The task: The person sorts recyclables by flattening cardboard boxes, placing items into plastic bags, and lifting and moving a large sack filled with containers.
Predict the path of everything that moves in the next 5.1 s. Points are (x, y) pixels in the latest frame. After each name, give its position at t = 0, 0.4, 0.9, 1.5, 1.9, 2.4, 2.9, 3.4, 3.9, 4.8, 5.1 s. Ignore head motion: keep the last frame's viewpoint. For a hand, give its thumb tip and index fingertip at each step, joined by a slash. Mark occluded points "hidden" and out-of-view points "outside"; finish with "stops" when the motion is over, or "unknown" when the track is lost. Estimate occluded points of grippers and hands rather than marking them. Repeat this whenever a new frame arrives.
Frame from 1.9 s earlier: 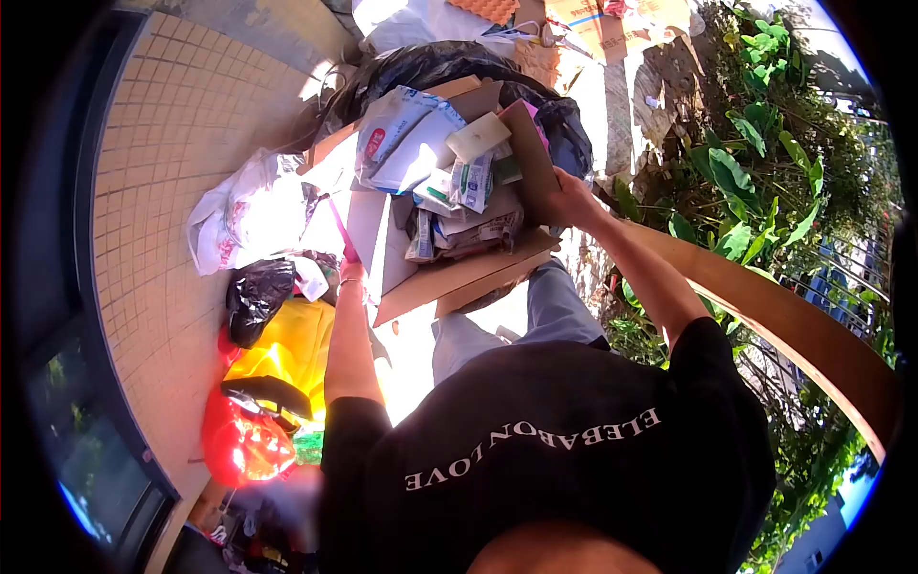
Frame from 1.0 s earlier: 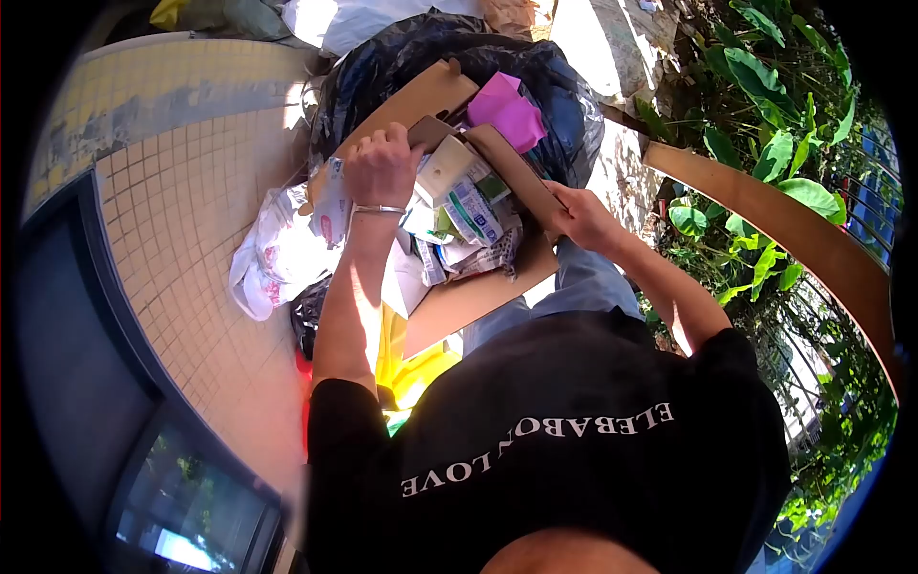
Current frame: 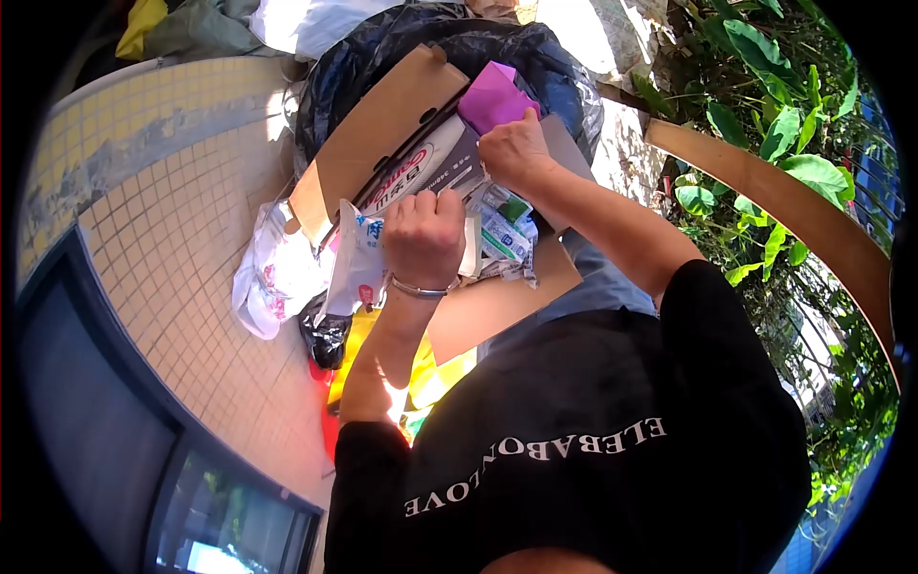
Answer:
brown cardboard box with dark printed outside: (488, 251) (472, 250) (454, 251) (469, 239) (473, 223) (419, 256) (403, 278) (389, 288) (416, 241) (411, 260) (412, 268)
flattened white and blue carton: (359, 258) (304, 229) (300, 212) (300, 212) (300, 212) (307, 199) (390, 155) (381, 123) stops
left hand: (450, 204)/(444, 215) (405, 183)/(396, 177) (435, 156)/(433, 137) (421, 135)/(423, 118) (438, 242)/(432, 234) (366, 228)/(355, 235) (375, 274)/(367, 273) (361, 294)/(356, 292) (340, 262)/(341, 263) (412, 274)/(419, 268) (419, 292)/(432, 289)
right hand: (500, 158)/(499, 160) (480, 169)/(486, 172) (471, 183)/(476, 187) (535, 165)/(548, 169) (505, 115)/(498, 104) (333, 258)/(308, 262) (346, 247)/(344, 241) (311, 234)/(302, 237) (395, 290)/(381, 290) (385, 294)/(383, 290) (389, 288)/(388, 285)

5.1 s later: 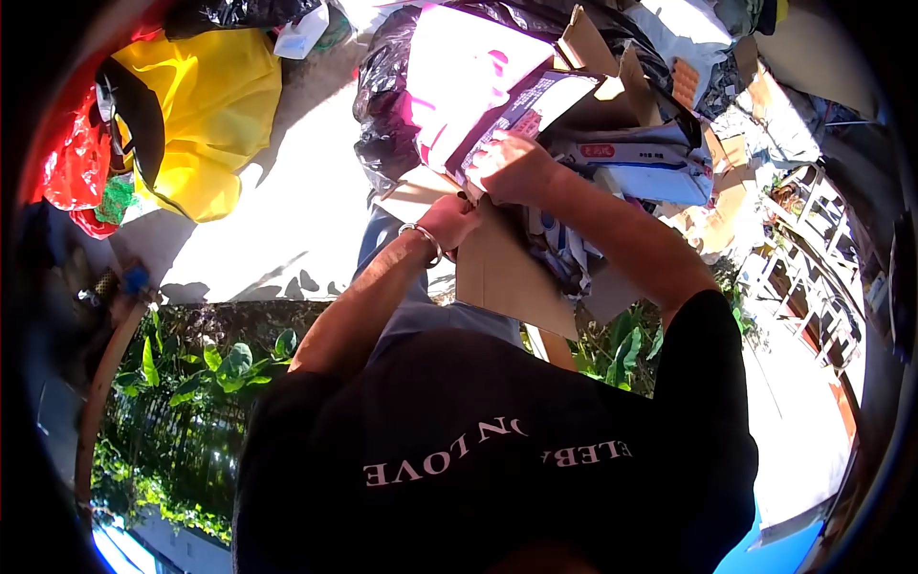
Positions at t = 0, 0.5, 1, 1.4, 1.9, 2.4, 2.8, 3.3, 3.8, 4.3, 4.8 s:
brown cardboard box with dark printed outside: (538, 222) (537, 221) (531, 218) (533, 229) (541, 241) (511, 211) (576, 266) (583, 279) (592, 300) (596, 300) (620, 316)
left hand: (479, 215)/(476, 225) (489, 204)/(473, 202) (477, 208)/(471, 213) (464, 231)/(457, 243) (457, 198)/(444, 204) (449, 202)/(442, 192) (610, 316)/(617, 324) (600, 281)/(600, 278) (611, 292)/(612, 292) (595, 317)/(591, 322) (606, 334)/(606, 337)
right hand: (482, 175)/(485, 172) (471, 180)/(476, 180) (486, 187)/(493, 188) (481, 120)/(461, 102) (651, 284)/(646, 277) (538, 266)/(535, 258) (544, 271)/(548, 259) (572, 294)/(556, 293) (580, 316)/(564, 312) (576, 313)/(568, 305) (591, 335)/(581, 333)

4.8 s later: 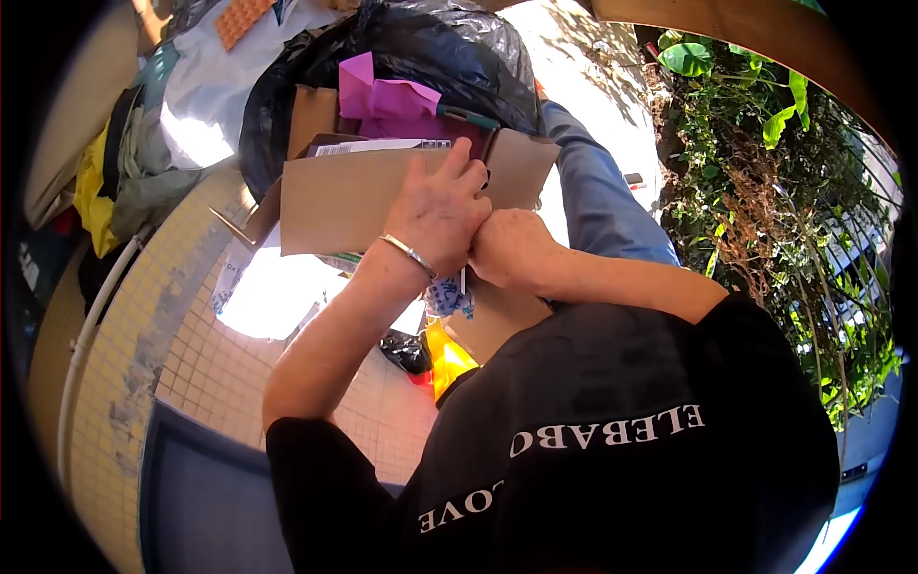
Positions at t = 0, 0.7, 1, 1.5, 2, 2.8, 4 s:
brown cardboard box with dark printed outside: (416, 237) (424, 229) (421, 229) (419, 223) (441, 219) (466, 220) (466, 215)
left hand: (461, 226)/(472, 212) (427, 246)/(440, 237) (439, 220)/(452, 204) (415, 226)/(421, 215) (339, 179)/(309, 162) (334, 305)/(318, 321) (404, 263)/(350, 265)
right hand: (475, 251)/(481, 255) (494, 252)/(509, 243) (467, 218)/(474, 182) (447, 194)/(442, 132) (504, 185)/(472, 144) (478, 119)/(481, 106) (423, 118)/(416, 114)

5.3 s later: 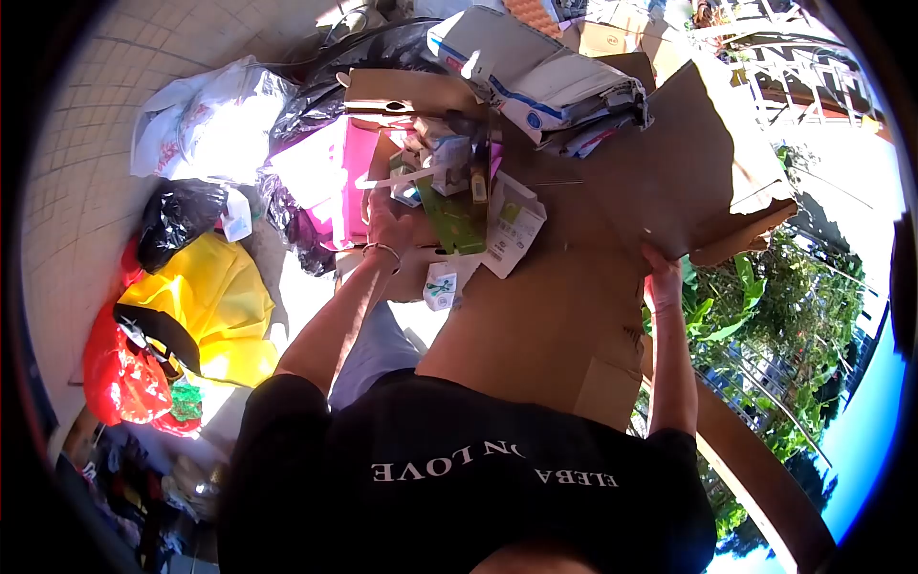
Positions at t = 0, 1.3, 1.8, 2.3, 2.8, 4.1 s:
brown cardboard box with dark printed outside: (581, 237) (654, 198) (674, 206) (726, 229) (753, 59) hidden
green and brown fruit box with holes: (416, 179) (416, 179) (416, 179) (416, 179) (454, 178) (453, 174)
white card with red corner: hidden (475, 188) (469, 202) (525, 89) hidden hidden
white plastic strap: (402, 178) (409, 250) (411, 261) (457, 234) stops
left hand: (403, 212)/(381, 184) (461, 170)/(443, 161) (441, 181)/(442, 177) (408, 213)/(407, 214) (398, 242)/(390, 242) (349, 229)/(345, 220)
right hand: (645, 248)/(653, 228) (685, 185)/(687, 164) (715, 153)/(710, 134) (798, 143)/(786, 142) (660, 99)/(661, 94) (550, 206)/(555, 201)

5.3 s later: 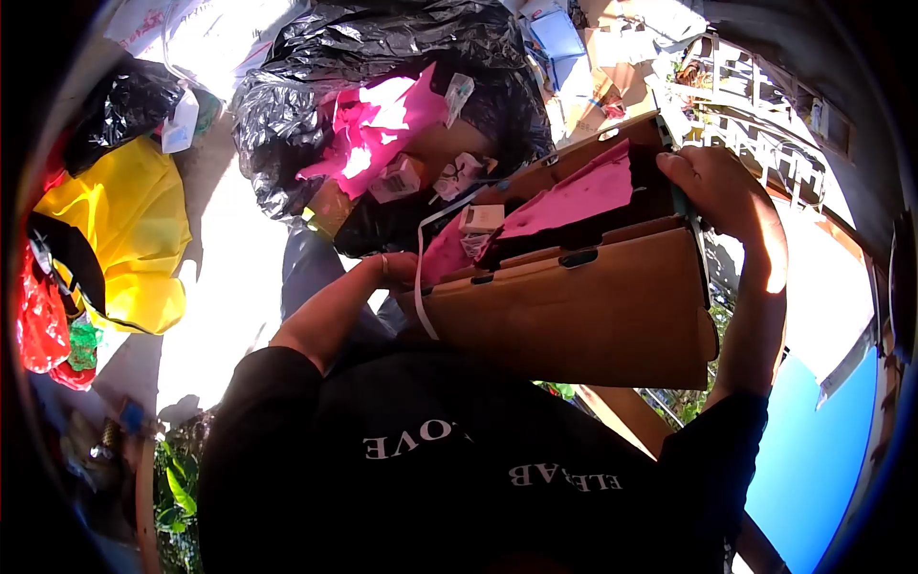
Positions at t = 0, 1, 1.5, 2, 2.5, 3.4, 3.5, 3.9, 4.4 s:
green and brown fruit box with holes: (567, 258) (592, 265) (615, 266) (621, 273) (618, 268) (602, 267) (604, 266) (605, 263) (593, 252)
white plastic strap: (420, 280) (420, 280) (428, 251) (450, 140) (589, 154) (347, 232) (374, 233) (530, 132) (471, 119)
small flat black piece: hidden hidden (648, 215) (648, 215) (648, 215) (648, 215) (648, 215) (593, 200) (501, 244)
pink liner sheet: (552, 204) (552, 204) (466, 141) (380, 106) stops
small white carton: (482, 222) (482, 222) (482, 222) (482, 222) (506, 186) (427, 134) (419, 130) (392, 114) (392, 114)
left hand: (434, 279)/(434, 284) (430, 243)/(440, 214) (433, 150)/(437, 152) (500, 116)/(486, 117) (536, 200)/(567, 168) (416, 136)/(393, 85) (459, 134)/(436, 98) (539, 202)/(512, 172) (513, 190)/(499, 184)
right hand: (667, 158)/(689, 183) (686, 303)/(689, 292) (680, 335)/(700, 312) (683, 353)/(704, 339) (680, 361)/(701, 344) (678, 345)/(691, 335) (679, 345)/(691, 336) (677, 349)/(692, 334) (669, 340)/(685, 326)

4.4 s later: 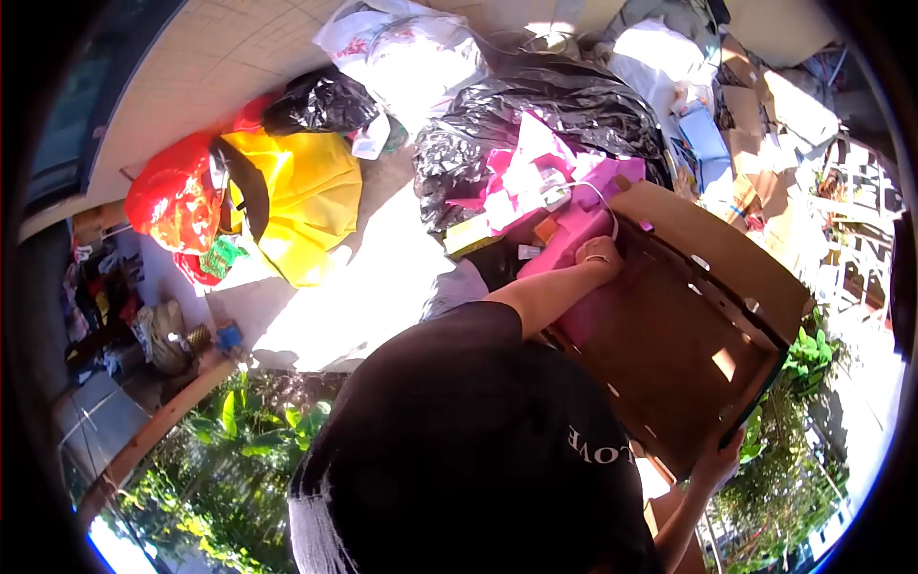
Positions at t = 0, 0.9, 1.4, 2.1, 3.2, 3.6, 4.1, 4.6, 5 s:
green and brown fruit box with holes: (674, 330) (639, 267) (608, 232) (597, 204) (681, 304) (709, 340) (679, 350) (663, 339) (681, 369)
white plastic strap: (595, 194) (332, 290) (341, 312) (213, 257) hidden hidden hidden hidden hidden
small flat black piece: (552, 253) (258, 252) (247, 278) hidden hidden hidden hidden hidden hidden
left hand: (616, 258)/(607, 253) (319, 232)/(323, 235) (319, 251)/(322, 253) (228, 253)/(248, 255) (566, 191)/(575, 152) (740, 315)/(810, 299) (674, 336)/(722, 327) (664, 324)/(711, 302) (642, 379)/(713, 344)
right hand: (720, 429)/(741, 421) (738, 332)/(753, 329) (725, 301)/(743, 282) (712, 270)/(727, 255) (716, 430)/(748, 413) (692, 424)/(720, 412) (669, 365)/(740, 331) (647, 352)/(716, 306) (645, 398)/(718, 350)

